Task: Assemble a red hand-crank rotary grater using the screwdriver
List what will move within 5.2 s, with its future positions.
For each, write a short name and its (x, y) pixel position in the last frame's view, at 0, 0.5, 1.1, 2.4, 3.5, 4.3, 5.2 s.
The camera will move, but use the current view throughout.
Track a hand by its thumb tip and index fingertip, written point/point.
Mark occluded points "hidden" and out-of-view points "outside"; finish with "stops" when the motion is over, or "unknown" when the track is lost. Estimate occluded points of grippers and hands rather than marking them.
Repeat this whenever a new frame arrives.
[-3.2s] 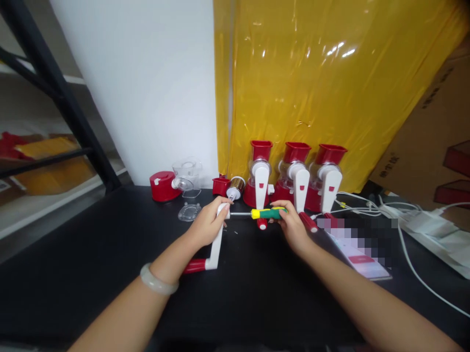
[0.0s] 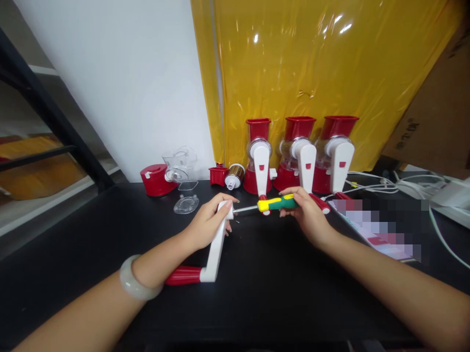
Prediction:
right hand: (292, 192)/(284, 196) (287, 191)/(282, 199) (289, 189)/(279, 203) (284, 193)/(280, 198) (282, 204)/(284, 200) (282, 195)/(285, 206) (289, 191)/(281, 200)

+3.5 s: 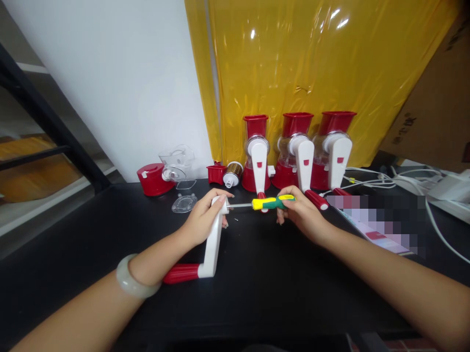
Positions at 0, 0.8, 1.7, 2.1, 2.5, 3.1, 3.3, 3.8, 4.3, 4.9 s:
right hand: (280, 201)/(282, 197) (280, 192)/(283, 203) (287, 188)/(279, 197) (284, 197)/(284, 197) (284, 192)/(283, 194) (288, 186)/(281, 195) (287, 196)/(285, 188) (284, 190)/(283, 194) (289, 186)/(283, 194) (285, 191)/(283, 191)

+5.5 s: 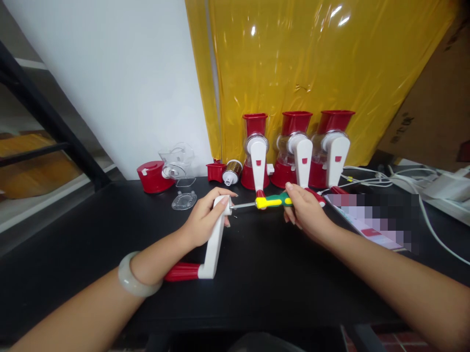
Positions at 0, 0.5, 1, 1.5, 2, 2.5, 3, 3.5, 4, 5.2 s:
right hand: (286, 184)/(287, 201) (293, 179)/(291, 204) (286, 195)/(286, 191) (289, 185)/(287, 196) (291, 178)/(293, 203) (290, 197)/(290, 186) (286, 191)/(287, 188) (284, 187)/(283, 194) (284, 187)/(281, 195) (283, 186)/(288, 203)

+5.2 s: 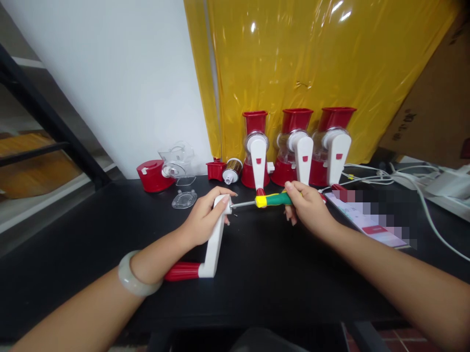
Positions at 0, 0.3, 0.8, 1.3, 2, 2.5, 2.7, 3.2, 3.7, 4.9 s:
white crank handle with red grip: (213, 245) (213, 247) (213, 243) (213, 244) (214, 244) (214, 244) (213, 244) (213, 244) (213, 246) (213, 212)
green and yellow screwdriver: (267, 200) (269, 203) (266, 199) (266, 198) (268, 201) (269, 203) (268, 202) (266, 200) (267, 201) (281, 198)
left hand: (229, 197)/(234, 197) (231, 199)/(237, 199) (228, 195)/(233, 194) (227, 196)/(233, 195) (229, 198)/(235, 196) (230, 200)/(235, 195) (228, 201)/(234, 195) (228, 197)/(232, 195) (228, 199)/(234, 196) (235, 220)/(229, 190)
right hand: (283, 184)/(288, 201) (293, 177)/(292, 203) (292, 195)/(291, 186) (289, 186)/(285, 188) (292, 178)/(293, 200) (296, 175)/(295, 210) (294, 176)/(288, 204) (285, 191)/(283, 190) (284, 185)/(281, 192) (321, 173)/(304, 185)

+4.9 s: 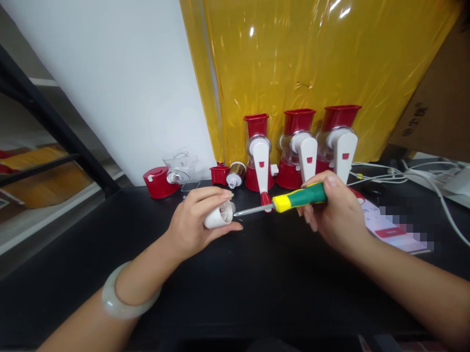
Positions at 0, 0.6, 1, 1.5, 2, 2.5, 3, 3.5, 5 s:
white crank handle with red grip: (216, 219) (217, 219) (216, 234) (216, 216) (217, 232) (216, 244) (211, 251) (208, 257) (214, 246)
green and yellow screwdriver: (286, 202) (279, 209) (271, 208) (268, 208) (276, 200) (276, 201) (273, 203) (274, 206) (269, 208)
left hand: (239, 226)/(231, 197) (235, 224)/(232, 197) (225, 221)/(224, 193) (230, 220)/(231, 195) (224, 219)/(215, 187) (215, 206)/(219, 184) (216, 199)/(223, 184) (222, 199)/(230, 188) (225, 232)/(228, 199)
right hand: (326, 176)/(309, 188) (317, 193)/(305, 191) (304, 193)/(290, 195) (291, 187)/(285, 203) (310, 177)/(296, 192) (313, 188)/(298, 191) (302, 196)/(293, 194) (303, 200)/(292, 196) (289, 182)/(298, 217)

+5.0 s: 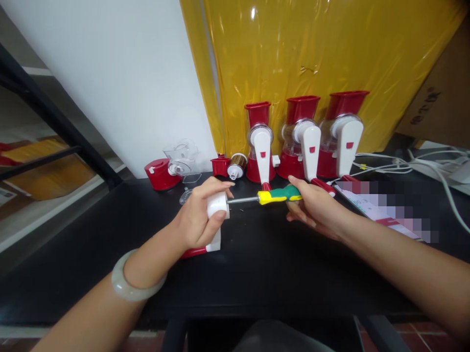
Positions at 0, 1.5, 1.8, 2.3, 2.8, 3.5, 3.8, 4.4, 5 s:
white crank handle with red grip: (215, 233) (216, 242) (217, 237) (215, 244) (214, 243) (212, 234) (211, 228) (202, 231) (190, 231)
green and yellow screwdriver: (270, 197) (270, 196) (268, 198) (270, 192) (269, 197) (268, 197) (266, 196) (262, 211) (266, 208)
left hand: (226, 219)/(228, 187) (225, 194)/(232, 180) (223, 195)/(229, 177) (221, 184)/(228, 177) (220, 189)/(228, 178) (222, 204)/(226, 177) (232, 210)/(223, 170) (220, 201)/(216, 193) (216, 210)/(216, 199)
right hand: (291, 171)/(298, 205) (279, 183)/(288, 202) (280, 181)/(290, 214) (285, 184)/(286, 178) (277, 193)/(281, 193) (279, 183)/(287, 204) (280, 179)/(285, 201) (268, 215)/(271, 215) (276, 217)/(276, 212)

